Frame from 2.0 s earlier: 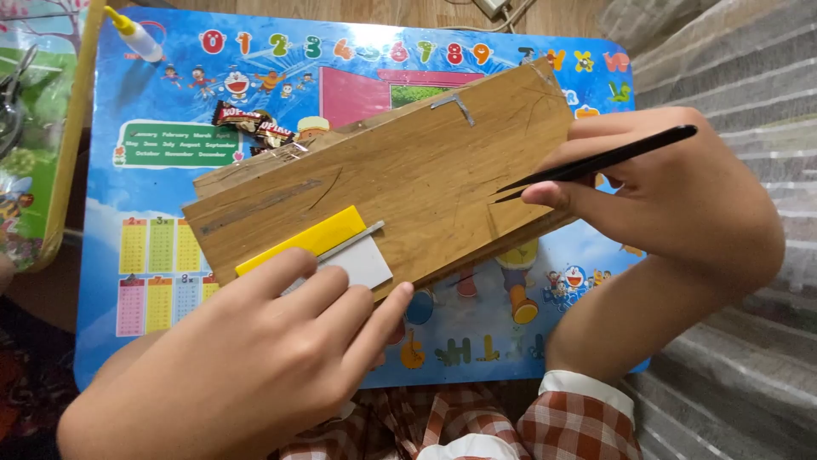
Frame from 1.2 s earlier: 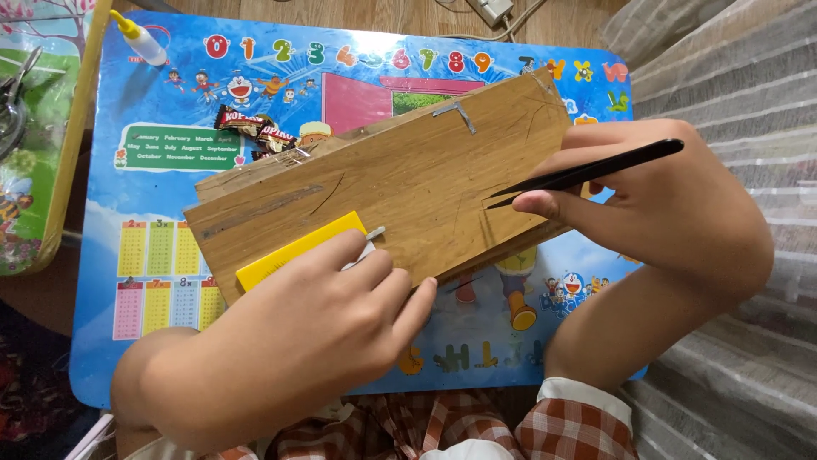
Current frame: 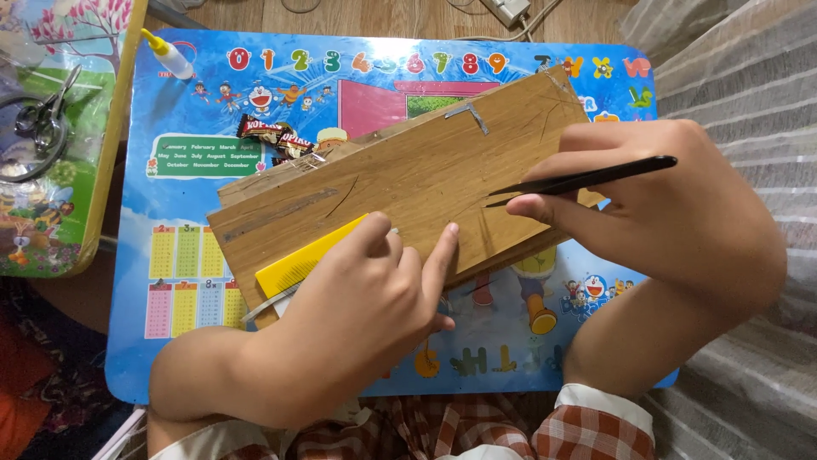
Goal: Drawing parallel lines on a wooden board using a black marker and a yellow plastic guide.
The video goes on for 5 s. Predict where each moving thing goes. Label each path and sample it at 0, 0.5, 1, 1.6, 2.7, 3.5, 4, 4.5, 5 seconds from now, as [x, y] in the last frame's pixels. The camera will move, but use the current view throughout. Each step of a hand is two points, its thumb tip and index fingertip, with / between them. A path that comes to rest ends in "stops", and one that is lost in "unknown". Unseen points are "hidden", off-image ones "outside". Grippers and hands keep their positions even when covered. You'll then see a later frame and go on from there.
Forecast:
black tweezers: [583, 180] [571, 173] [587, 170] [569, 130] [452, 154] [412, 206] [383, 225] [396, 249] [418, 276]
left hand: [447, 318]/[461, 222] [403, 285]/[457, 227] [404, 278]/[453, 225] [381, 386]/[387, 292] [367, 354]/[323, 286] [307, 331]/[289, 364] [301, 350]/[274, 374] [278, 339]/[262, 369] [266, 336]/[261, 370]
right hand: [516, 206]/[531, 198] [507, 193]/[523, 205] [512, 183]/[545, 202] [479, 159]/[514, 190] [406, 178]/[491, 221] [362, 230]/[435, 275] [337, 248]/[409, 277] [333, 249]/[404, 270] [338, 274]/[402, 283]

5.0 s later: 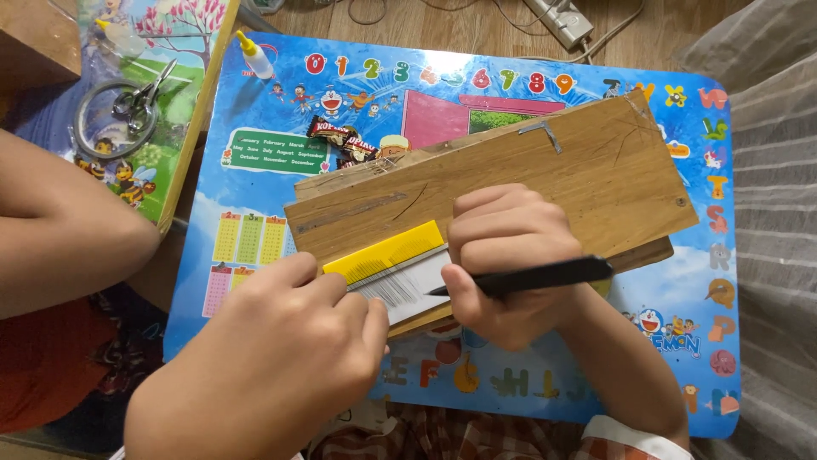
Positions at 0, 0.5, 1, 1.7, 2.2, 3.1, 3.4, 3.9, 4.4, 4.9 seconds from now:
black tweezers: [520, 279] [477, 280] [476, 284] [464, 290] [466, 287] [468, 288] [465, 287] [471, 285] [468, 283] [463, 284]
left hand: [342, 321]/[334, 353] [348, 321]/[343, 340] [350, 317]/[344, 340] [356, 308]/[350, 335] [353, 301]/[348, 331] [360, 297]/[352, 326] [362, 300]/[352, 327] [358, 296]/[351, 328] [357, 291]/[348, 326] [357, 299]/[350, 327]
right hand: [445, 266]/[496, 285] [422, 273]/[490, 284] [419, 278]/[485, 286] [413, 279]/[475, 289] [414, 278]/[474, 285] [415, 278]/[477, 287] [410, 279]/[471, 286] [418, 277]/[476, 287] stops

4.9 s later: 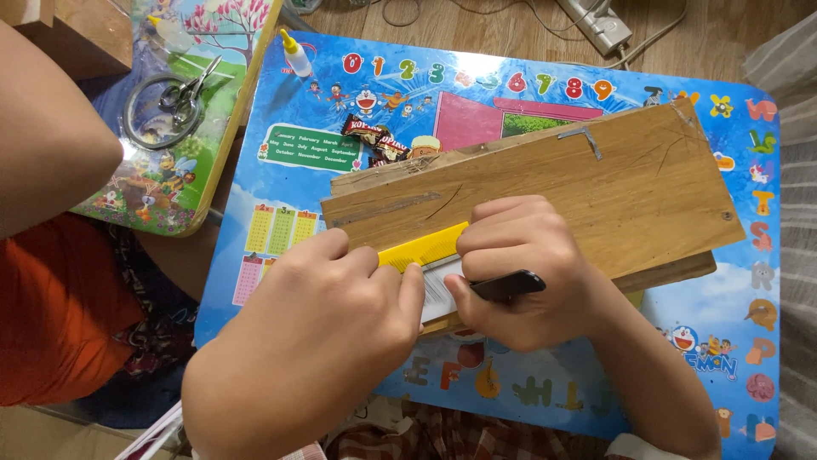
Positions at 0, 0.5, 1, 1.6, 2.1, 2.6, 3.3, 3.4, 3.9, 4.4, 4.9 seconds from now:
black tweezers: [494, 287] [498, 286] [497, 286] [500, 291] [518, 282] [524, 284] [525, 286] [522, 287] [519, 291] [503, 283] [524, 260]
left hand: [383, 297]/[376, 324] [386, 300]/[380, 326] [391, 301]/[387, 322] [431, 275]/[405, 331] [429, 300]/[419, 345] [451, 301]/[426, 348] [454, 302]/[434, 339] [458, 304]/[437, 340] [449, 308]/[438, 349] [440, 341]/[398, 365] [447, 372]/[424, 306]
right hand: [447, 277]/[507, 288] [449, 273]/[506, 286] [448, 274]/[507, 290] [447, 274]/[515, 289] [464, 290]/[527, 294] [471, 290]/[531, 295] [484, 284]/[532, 294] [482, 283]/[536, 293] [475, 292]/[537, 297] [454, 295]/[493, 303] [456, 275]/[508, 285]

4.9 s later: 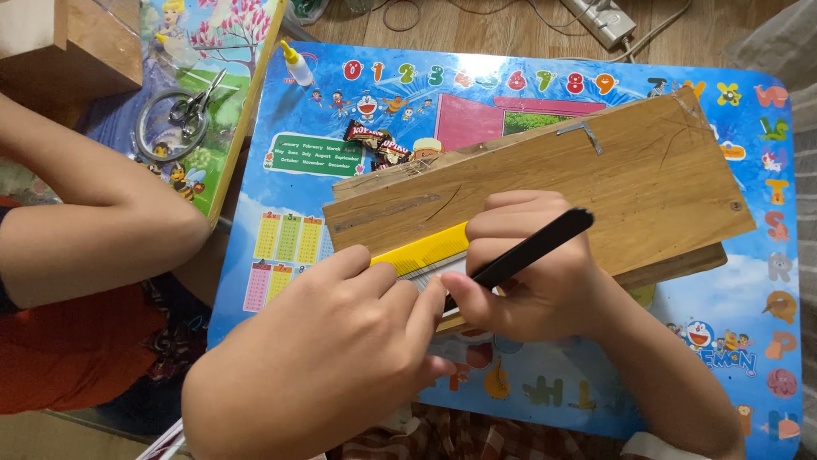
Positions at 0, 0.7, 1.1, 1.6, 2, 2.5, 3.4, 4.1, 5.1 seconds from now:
black tweezers: [516, 259] [564, 231] [585, 222] [584, 228] [586, 244] [566, 262] [571, 266] [588, 243] [582, 255]
left hand: [447, 374]/[422, 309] [448, 357]/[402, 323] [405, 258]/[394, 307] [390, 254]/[386, 293] [402, 224]/[386, 276] [402, 198]/[380, 261] [402, 206]/[400, 242] [406, 238]/[399, 281] [399, 221]/[390, 277]
right hand: [447, 276]/[502, 286] [486, 231]/[526, 263] [500, 223]/[541, 261] [501, 219]/[531, 256] [507, 219]/[529, 254] [507, 229]/[529, 255] [505, 231]/[528, 256] [499, 239]/[535, 261] [501, 234]/[522, 260]

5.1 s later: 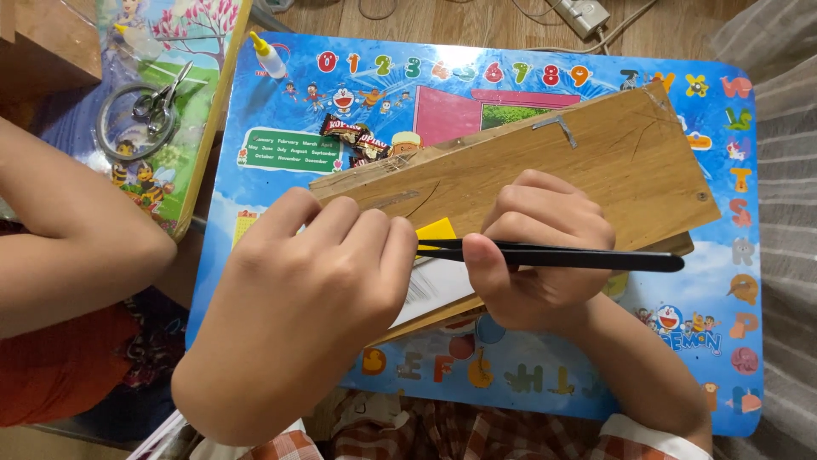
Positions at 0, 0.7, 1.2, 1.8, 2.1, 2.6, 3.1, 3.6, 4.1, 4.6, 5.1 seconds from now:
black tweezers: [549, 256] [545, 258] [545, 269] [541, 263] [545, 244] [558, 253] [553, 265] [535, 276] [524, 271] [504, 273] [500, 277]
left hand: [370, 223]/[363, 280] [363, 222]/[362, 281] [365, 220]/[362, 281] [359, 217]/[353, 292] [368, 208]/[347, 283] [380, 220]/[359, 286] [377, 224]/[356, 289] [364, 241]/[340, 298] [337, 294]/[326, 318] [360, 299]/[356, 316] [365, 290]/[357, 306]
right hand: [470, 237]/[493, 260] [463, 234]/[492, 261] [462, 240]/[491, 267] [462, 237]/[491, 260] [442, 237]/[507, 267] [454, 242]/[487, 262] [454, 264]/[483, 257] [449, 274]/[481, 267] [439, 264]/[491, 264] stops

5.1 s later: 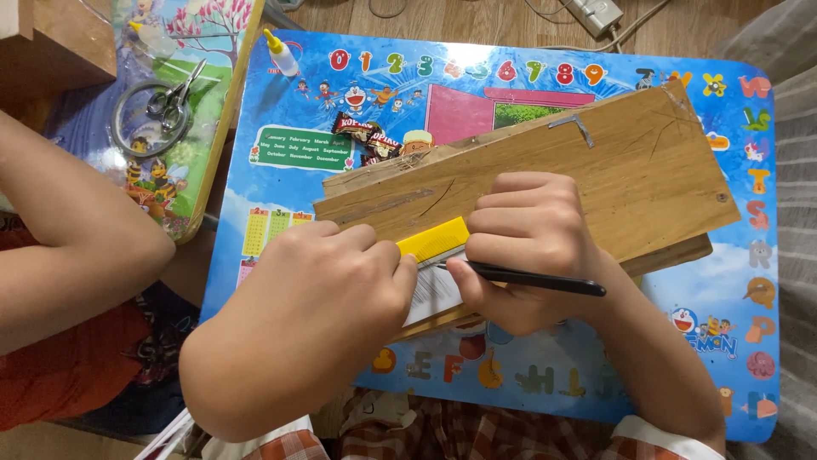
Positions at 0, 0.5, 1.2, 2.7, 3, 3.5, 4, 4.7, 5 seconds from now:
black tweezers: [521, 276] [519, 279] [522, 281] [515, 301] [517, 305] [519, 302] [529, 306] [532, 313] [533, 313]
right hand: [454, 260]/[508, 271] [450, 264]/[507, 272] [453, 264]/[507, 274] [449, 272]/[505, 282] [453, 273]/[509, 282] [453, 273]/[509, 282] [459, 276]/[512, 282] [460, 280]/[515, 286] [458, 282]/[515, 286]

